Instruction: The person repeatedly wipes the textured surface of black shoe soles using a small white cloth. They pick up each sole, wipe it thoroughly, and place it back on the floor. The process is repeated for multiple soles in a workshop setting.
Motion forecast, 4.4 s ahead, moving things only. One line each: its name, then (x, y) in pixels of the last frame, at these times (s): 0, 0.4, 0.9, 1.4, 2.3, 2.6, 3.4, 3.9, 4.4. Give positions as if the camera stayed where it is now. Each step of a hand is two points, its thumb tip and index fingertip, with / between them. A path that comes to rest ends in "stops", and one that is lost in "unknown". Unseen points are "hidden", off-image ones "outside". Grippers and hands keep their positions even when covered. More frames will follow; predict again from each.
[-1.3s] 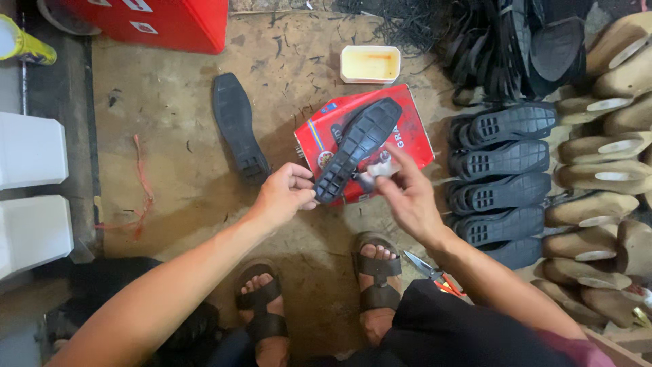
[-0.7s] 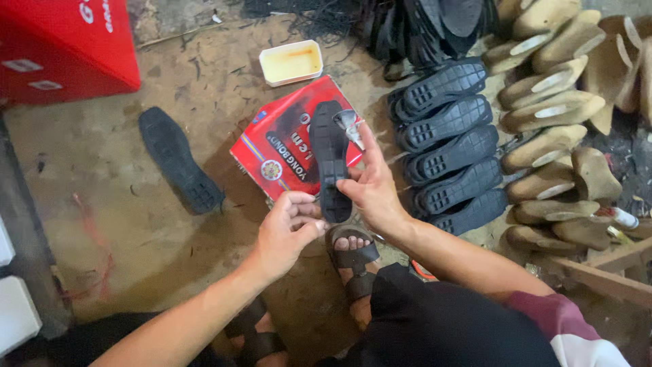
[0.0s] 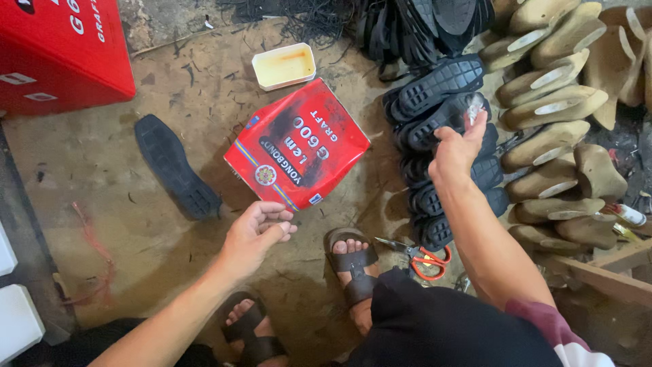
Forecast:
black rubber shoe sole: (440, 122) (428, 108) stops
black rubber shoe sole: (175, 168) (175, 168) (175, 168) (175, 168) (175, 168) (169, 154) (169, 133) (258, 129) (271, 134)
small white cloth: (474, 108) (473, 107) (451, 97) (385, 56) (315, 93) (313, 49) (293, 53) (318, 45) (295, 120)
left hand: (283, 225)/(283, 209) (277, 234)/(279, 220) (289, 247)/(288, 234) (319, 251)/(321, 232) (245, 214)/(242, 201) (226, 198)/(200, 180) (204, 189)/(190, 177) (281, 199)/(272, 184) (285, 205)/(270, 181)
right hand: (441, 129)/(486, 102) (440, 132)/(482, 109) (428, 132)/(462, 95) (392, 111)/(395, 46) (319, 99)/(316, 81) (313, 53)/(309, 26) (292, 53)/(291, 49) (318, 57)/(313, 44) (306, 132)/(293, 121)

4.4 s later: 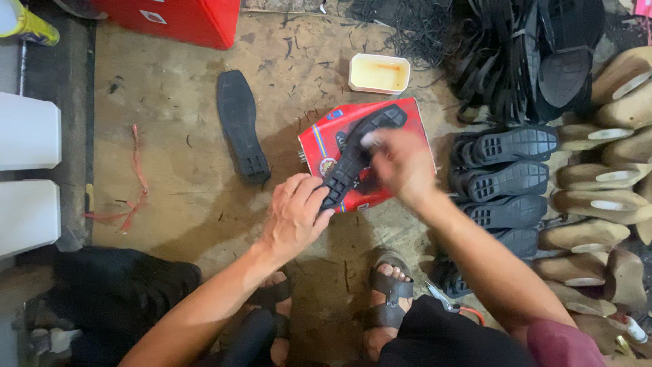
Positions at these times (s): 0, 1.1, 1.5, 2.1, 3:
small white cloth: (370, 140) (370, 157) (326, 182) (347, 191) (411, 100)
left hand: (329, 215)/(327, 189) (324, 209)/(321, 186) (313, 203)/(311, 183) (316, 198)/(314, 182) (313, 203)/(311, 187)
right hand: (375, 155)/(369, 141) (384, 160)/(381, 150) (342, 189)/(332, 177) (362, 202)/(347, 190) (414, 113)/(411, 105)

